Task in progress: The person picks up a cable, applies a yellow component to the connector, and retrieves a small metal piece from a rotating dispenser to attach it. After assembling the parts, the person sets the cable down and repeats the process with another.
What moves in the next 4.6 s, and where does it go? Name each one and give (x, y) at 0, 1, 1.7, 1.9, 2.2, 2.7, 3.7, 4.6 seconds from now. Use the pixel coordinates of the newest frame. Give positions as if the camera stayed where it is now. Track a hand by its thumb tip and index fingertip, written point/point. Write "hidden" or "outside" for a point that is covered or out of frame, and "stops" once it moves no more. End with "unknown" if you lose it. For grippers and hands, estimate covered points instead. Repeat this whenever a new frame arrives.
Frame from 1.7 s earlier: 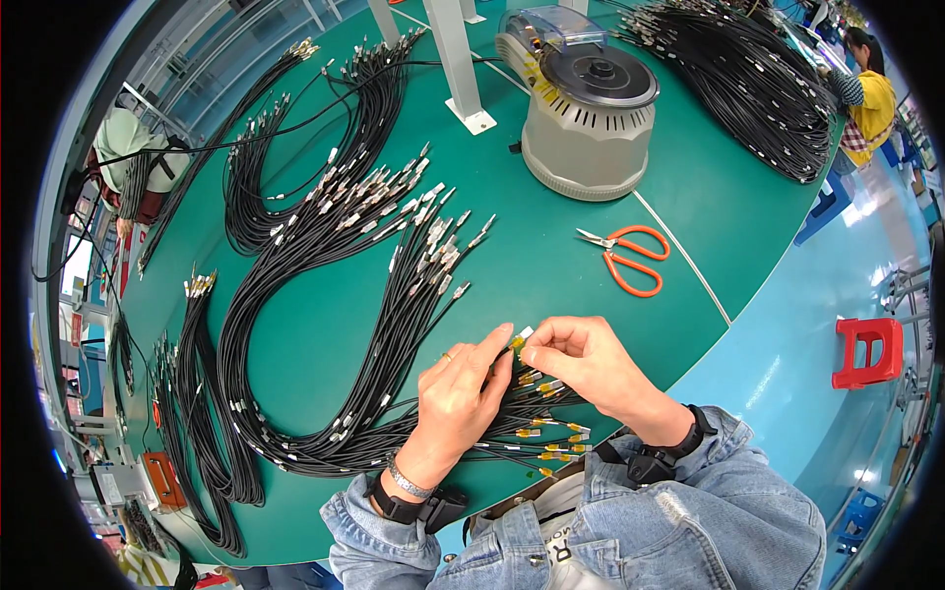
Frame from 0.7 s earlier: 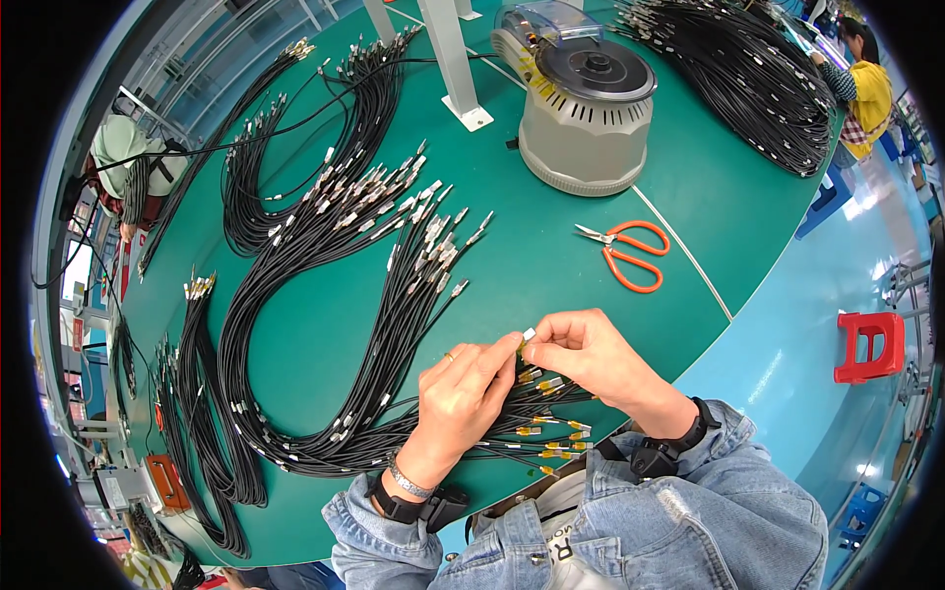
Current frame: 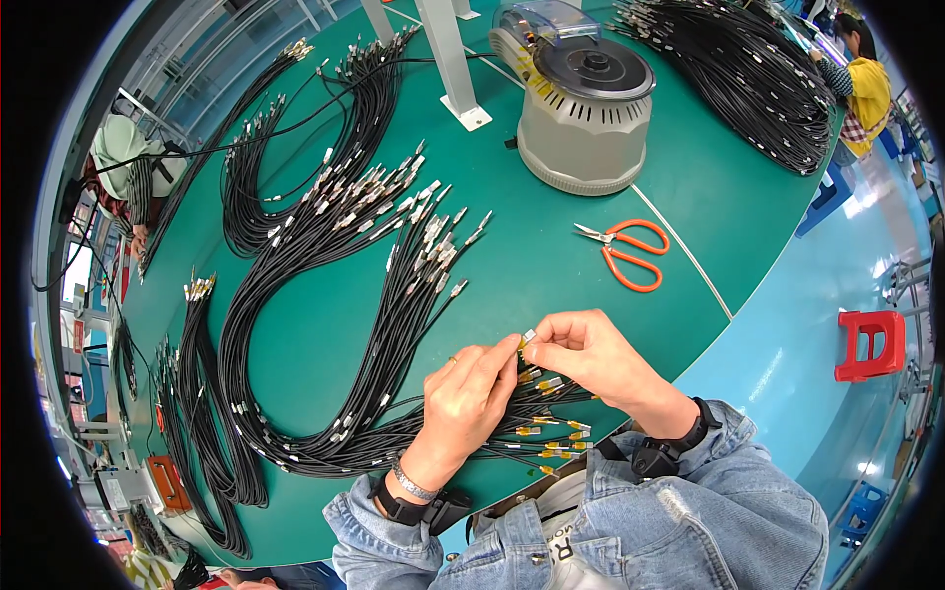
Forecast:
black cable with metal connector: (518, 347) (489, 353) (502, 346) (501, 345) (500, 346) (498, 345) (504, 344) (487, 355)
yellow tape piece: (523, 345) (507, 340) (510, 339) (509, 338) (508, 339) (505, 339) (513, 336) (525, 332)
left hand: (505, 355)/(516, 338) (503, 349)/(498, 333) (500, 349)/(500, 350) (500, 347)/(499, 348) (497, 347)/(503, 355) (490, 342)/(505, 368) (514, 351)/(503, 335) (447, 333)/(438, 330)

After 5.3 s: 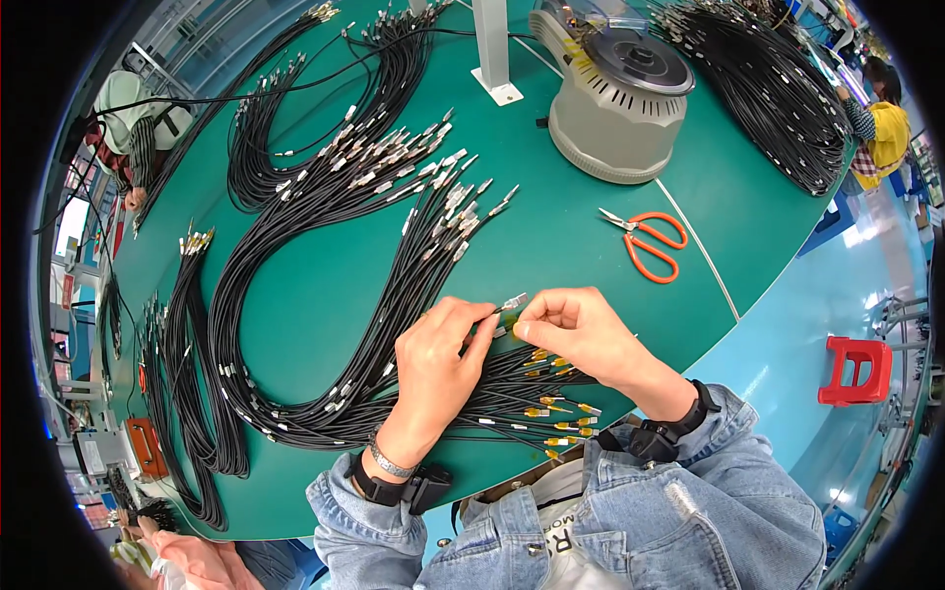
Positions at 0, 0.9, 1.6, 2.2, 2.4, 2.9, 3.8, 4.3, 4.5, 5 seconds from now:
black cable with metal connector: (496, 310) (504, 319) (505, 318) (519, 313) (510, 320) (488, 332) (497, 321) stops
left hand: (488, 320)/(486, 308) (496, 327)/(496, 320) (490, 328)/(494, 320) (493, 332)/(509, 312) (494, 328)/(506, 311) (497, 333)/(501, 316) (495, 324)/(495, 320) (493, 322)/(492, 328) (496, 324)/(495, 333) (490, 323)/(500, 350)

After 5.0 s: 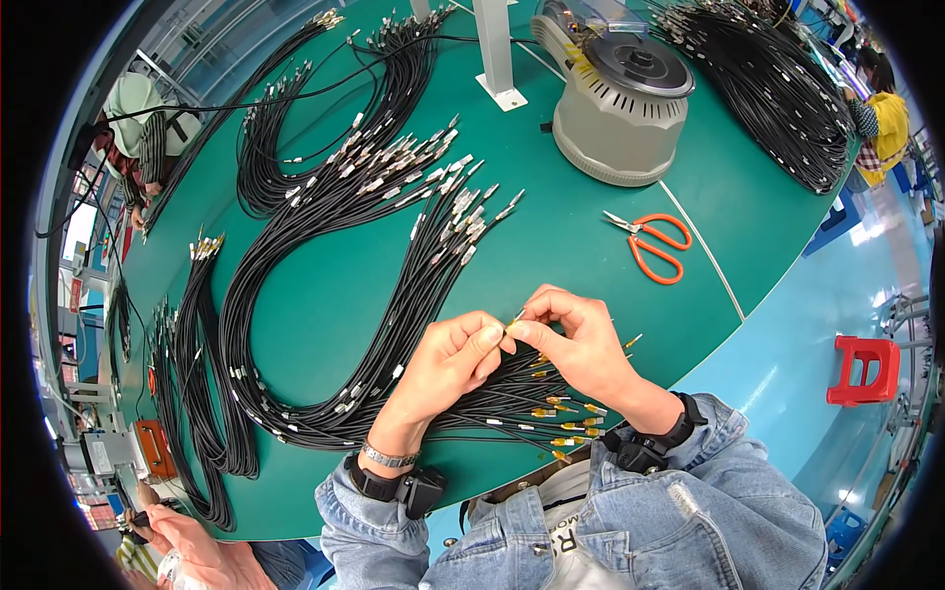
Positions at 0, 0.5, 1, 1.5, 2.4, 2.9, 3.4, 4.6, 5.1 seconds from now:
black cable with metal connector: hidden hidden hidden hidden hidden hidden (496, 305) (508, 322) (508, 326)
yellow tape piece: (514, 322) (506, 323) (520, 320) (548, 311) (548, 311) (548, 311) hidden hidden hidden
yellow tape piece: hidden hidden hidden hidden hidden (521, 229) (546, 299) (525, 328) (521, 322)
left hand: (497, 325)/(507, 351) (490, 321)/(500, 358) (517, 332)/(521, 342) (485, 312)/(478, 300) (460, 309)/(450, 289) (449, 304)/(443, 292) (488, 315)/(480, 310) (502, 332)/(498, 310) (503, 335)/(503, 306)
right hand: (516, 330)/(518, 328) (524, 322)/(517, 322) (531, 316)/(521, 312) (596, 81)/(587, 89) (647, 52)/(669, 32) (546, 244)/(532, 226) (556, 305)/(547, 306) (525, 329)/(530, 337) (524, 326)/(534, 338)

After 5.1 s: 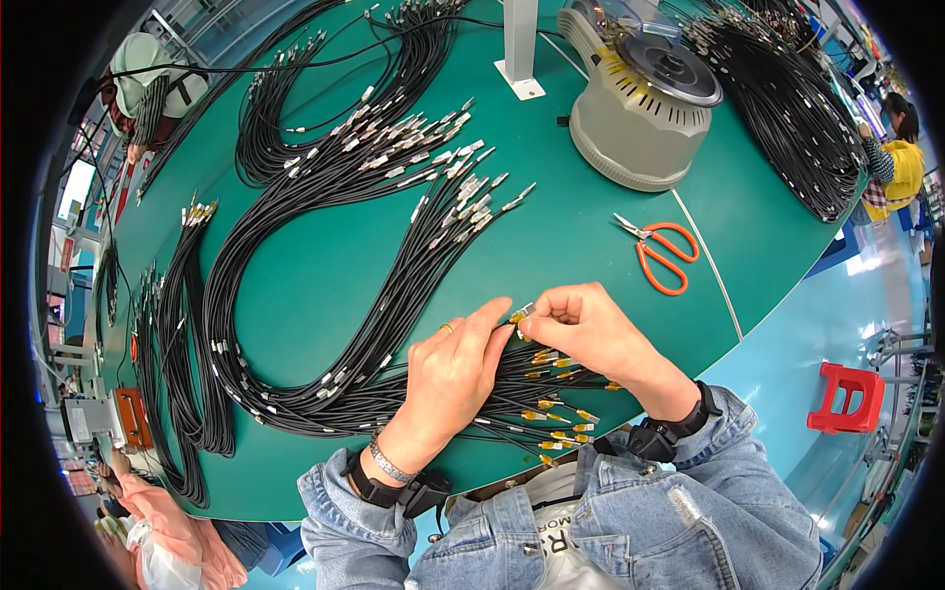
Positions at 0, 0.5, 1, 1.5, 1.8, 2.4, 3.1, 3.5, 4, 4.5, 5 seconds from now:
black cable with metal connector: (505, 323) (517, 319) (508, 327) (515, 320) (508, 315) (486, 327) (491, 323) (499, 320) (498, 319) (499, 326) (495, 329)
left hand: (499, 331)/(502, 302) (504, 336)/(509, 313) (505, 334)/(503, 319) (500, 332)/(507, 313) (492, 326)/(500, 308) (497, 327)/(495, 307) (495, 326)/(491, 317) (492, 325)/(489, 325) (493, 324)/(488, 329) (493, 327)/(499, 341) (485, 327)/(493, 353)
right hand: (522, 324)/(531, 337) (523, 326)/(536, 340) (523, 325)/(537, 340) (527, 326)/(531, 337) (528, 324)/(527, 328) (514, 326)/(517, 330) (517, 325)/(518, 327) (516, 321)/(514, 320) (516, 327)/(514, 329) stops

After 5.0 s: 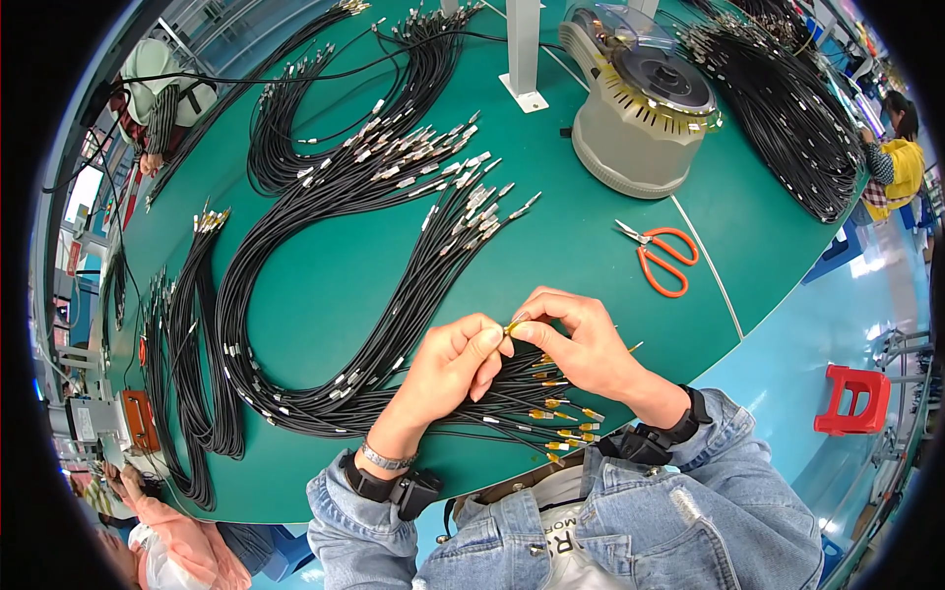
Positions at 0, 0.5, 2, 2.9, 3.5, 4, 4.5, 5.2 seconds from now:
black cable with metal connector: hidden hidden (473, 269) (518, 311) (521, 310) (522, 312) (509, 293) (532, 303)
yellow tape piece: (511, 327) (516, 328) (552, 315) (552, 315) (552, 315) (552, 315) (552, 315) hidden
yellow tape piece: hidden hidden hidden hidden hidden (707, 85) (696, 104) (545, 305)
left hand: (495, 329)/(502, 354) (503, 328)/(516, 356) (458, 290)/(455, 279) (523, 320)/(516, 309) (525, 323)/(517, 309) (526, 323)/(517, 310) (508, 304)/(507, 292) (529, 313)/(527, 300)
right hand: (520, 333)/(518, 332) (529, 320)/(523, 322) (638, 244)/(626, 244) (706, 84)/(704, 95) (712, 75)/(714, 88) (703, 74)/(705, 84) (702, 104)/(690, 112) (553, 312)/(551, 311)

